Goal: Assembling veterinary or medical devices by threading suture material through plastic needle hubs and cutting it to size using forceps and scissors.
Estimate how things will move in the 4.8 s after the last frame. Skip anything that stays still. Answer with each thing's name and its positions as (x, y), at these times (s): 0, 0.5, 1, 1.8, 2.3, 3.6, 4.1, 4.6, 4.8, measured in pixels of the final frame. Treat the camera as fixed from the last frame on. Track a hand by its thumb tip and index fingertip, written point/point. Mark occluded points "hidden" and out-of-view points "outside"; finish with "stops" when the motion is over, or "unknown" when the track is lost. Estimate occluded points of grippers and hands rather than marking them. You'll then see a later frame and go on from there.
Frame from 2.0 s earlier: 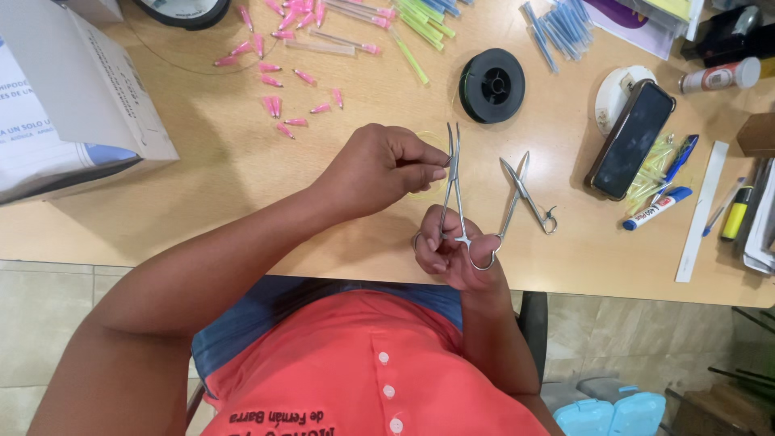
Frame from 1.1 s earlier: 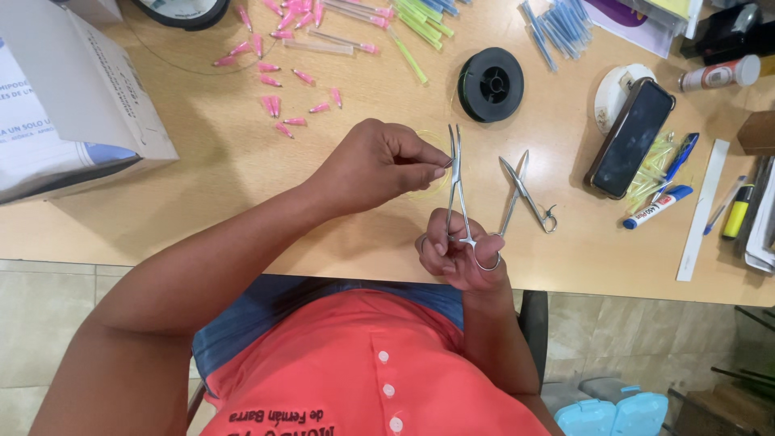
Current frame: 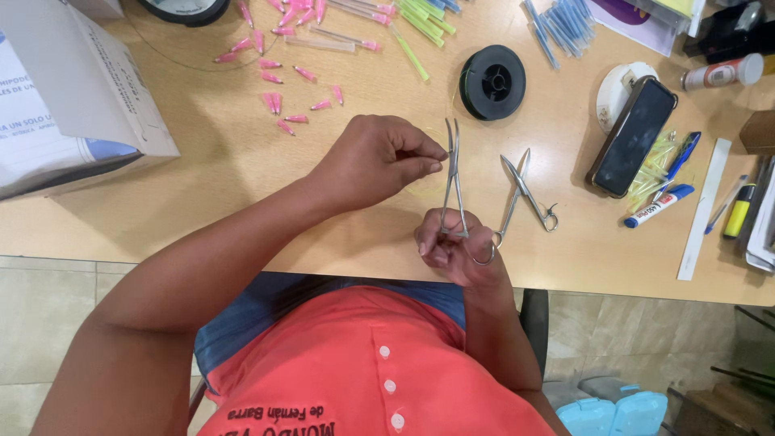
curved steel forceps: (454, 187) (456, 181) (452, 185) (452, 189) (454, 191) (460, 196) (461, 199) stops
yellow suture thread with needle: (441, 157) (447, 143) (446, 156) (446, 157) (446, 160) (448, 163) (449, 166) stops
left hand: (434, 166)/(444, 156) (435, 156)/(443, 147) (435, 165)/(446, 154) (435, 167)/(449, 156) (435, 168)/(450, 160) (439, 171)/(456, 162) (442, 176)/(459, 166) stops
right hand: (493, 231)/(418, 245) (516, 221)/(418, 241) (514, 226)/(424, 249) (498, 231)/(432, 255) (497, 233)/(437, 259) (501, 241)/(445, 267) (507, 241)/(443, 267) (505, 246)/(445, 270) (511, 249)/(443, 272)

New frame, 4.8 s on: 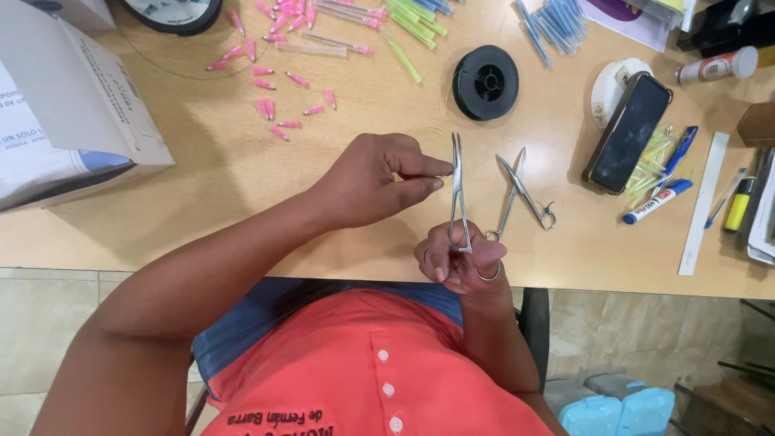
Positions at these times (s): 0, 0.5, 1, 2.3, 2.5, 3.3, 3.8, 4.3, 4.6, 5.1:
curved steel forceps: (459, 201) (457, 201) (455, 201) (447, 196) (448, 196) (453, 199) (453, 199) (487, 199) (465, 194) (484, 207)
yellow suture thread with needle: (444, 170) (444, 170) (444, 172) (417, 150) (417, 150) (421, 156) (421, 158) (442, 122) (430, 118) (434, 118)
left hand: (435, 180)/(453, 170) (435, 178)/(454, 167) (434, 177)/(450, 169) (430, 171)/(442, 174) (431, 172)/(444, 175) (430, 174)/(450, 172) (431, 176)/(450, 168) (426, 143)/(436, 128) (420, 138)/(429, 124) (418, 122)/(426, 110)
right hand: (505, 248)/(439, 273) (501, 248)/(440, 269) (491, 248)/(431, 268) (485, 238)/(424, 263) (491, 243)/(420, 265) (490, 241)/(435, 269) (480, 245)/(440, 271) (433, 233)/(472, 207) (451, 240)/(500, 186) (439, 127)/(446, 75)

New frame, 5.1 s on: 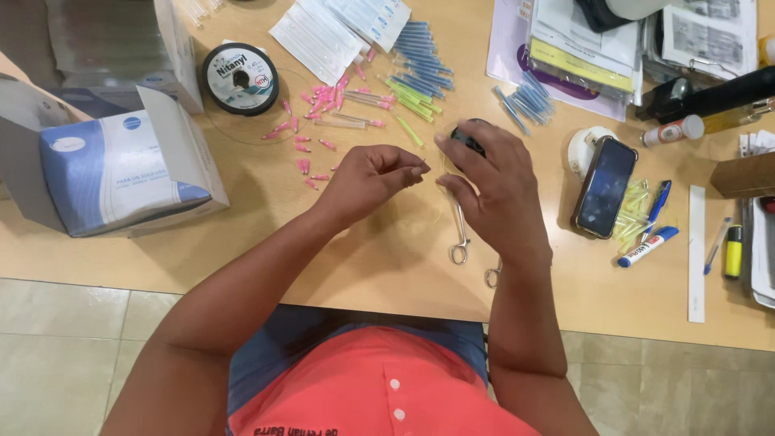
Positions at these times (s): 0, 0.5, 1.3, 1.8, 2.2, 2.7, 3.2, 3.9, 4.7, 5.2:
yellow suture thread with needle: (434, 170) (415, 166) (417, 171) (420, 153) (401, 153) (419, 169) (425, 185) (419, 174) (396, 135) (426, 188)
left hand: (422, 172)/(428, 165) (412, 177)/(417, 169) (408, 180)/(413, 175) (405, 161)/(410, 151) (403, 151)/(402, 121) (413, 186)/(423, 153) (413, 204)/(428, 178) (415, 197)/(428, 166) (398, 155)/(402, 120) (417, 209)/(435, 182)
right hand: (437, 173)/(439, 137) (418, 163)/(416, 151) (428, 152)/(424, 157) (436, 141)/(437, 142) (407, 171)/(406, 170) (428, 151)/(428, 149) (435, 155)/(435, 154) (434, 151)/(430, 154) (417, 165)/(410, 170) (439, 152)/(434, 148)

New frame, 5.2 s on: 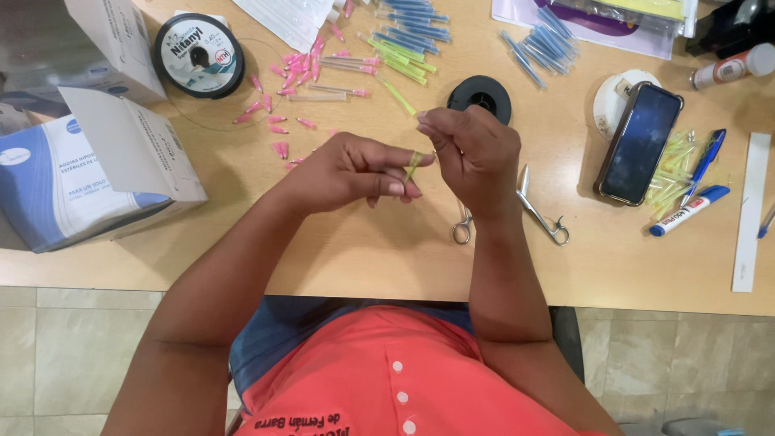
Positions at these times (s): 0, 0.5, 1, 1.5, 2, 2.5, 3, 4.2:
yellow suture thread with needle: (412, 166) (403, 130) (376, 104) (404, 135) (398, 137) (399, 152) (395, 144) (401, 133)
left hand: (404, 190)/(424, 156) (397, 152)/(409, 117) (381, 131)/(387, 87) (399, 156)/(411, 123) (399, 160)/(407, 127) (399, 176)/(411, 149) (395, 166)/(411, 144) (393, 141)/(394, 128)
right hand: (423, 123)/(417, 118) (414, 137)/(410, 134) (398, 141)/(394, 147) (404, 131)/(405, 134) (417, 124)/(422, 123) (420, 130)/(422, 132) (431, 133)/(428, 84) (408, 122)/(407, 127)

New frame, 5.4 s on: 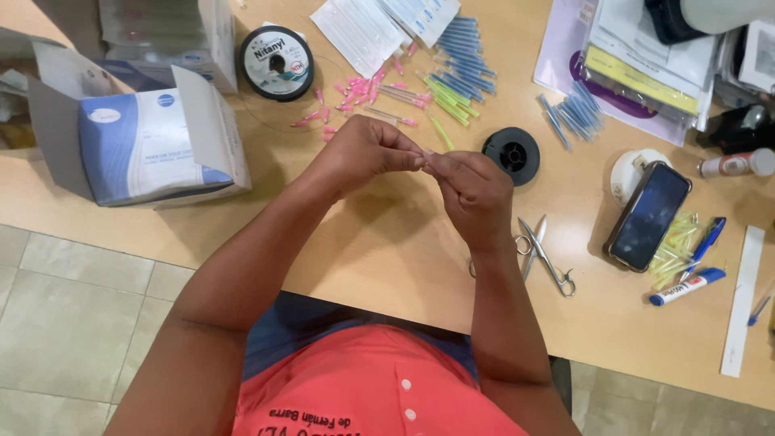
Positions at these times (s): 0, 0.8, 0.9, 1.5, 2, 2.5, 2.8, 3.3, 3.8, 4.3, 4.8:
yellow suture thread with needle: (425, 161) (469, 145) (464, 146) (454, 151) (447, 150) (442, 154) (440, 157) (437, 158) (444, 158) stops
clear plastic needle cap: (383, 115) (387, 121) (390, 120) (427, 141) (433, 151) (427, 154) (430, 159) (428, 157) (434, 157) (438, 162) (440, 160)
left hand: (425, 160)/(428, 155) (385, 113)/(382, 110) (387, 120)/(386, 115) (418, 143)/(430, 142) (426, 147)/(438, 149) (439, 158)/(445, 153) (429, 162)/(435, 164) (427, 158)/(436, 129) (434, 154)/(441, 135) (437, 158)/(442, 143) (438, 157)/(448, 155)
right hand: (423, 163)/(422, 155) (482, 145)/(476, 142) (475, 148)/(474, 143) (460, 150)/(461, 148) (460, 151)/(458, 149) (456, 153)/(453, 152) (449, 157)/(444, 158) (445, 154)/(444, 151) (451, 155)/(453, 152) (444, 164)/(455, 155) (450, 165)/(459, 150)

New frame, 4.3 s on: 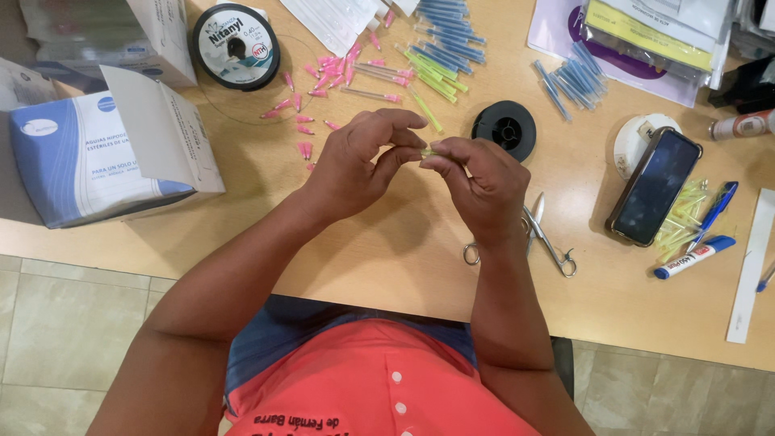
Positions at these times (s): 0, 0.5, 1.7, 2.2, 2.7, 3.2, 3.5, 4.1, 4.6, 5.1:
yellow suture thread with needle: (427, 151) (431, 147) (426, 168) (426, 170) (429, 167) (425, 162) (427, 158) stops
left hand: (417, 147)/(421, 130) (418, 145)/(428, 143) (418, 164)/(416, 170) (415, 168)/(415, 170) (418, 163)/(428, 157) (418, 163)/(428, 141) (419, 160)/(425, 132) (419, 161)/(424, 132) (418, 160)/(422, 133) (419, 157)/(419, 126)
right hand: (424, 153)/(436, 142) (432, 154)/(440, 137) (424, 178)/(429, 153) (429, 174)/(433, 166) (439, 171)/(444, 167) (432, 162)/(437, 162) (424, 163)/(433, 147) (436, 159)/(439, 158) (428, 152)/(432, 155) (428, 153)/(434, 149)

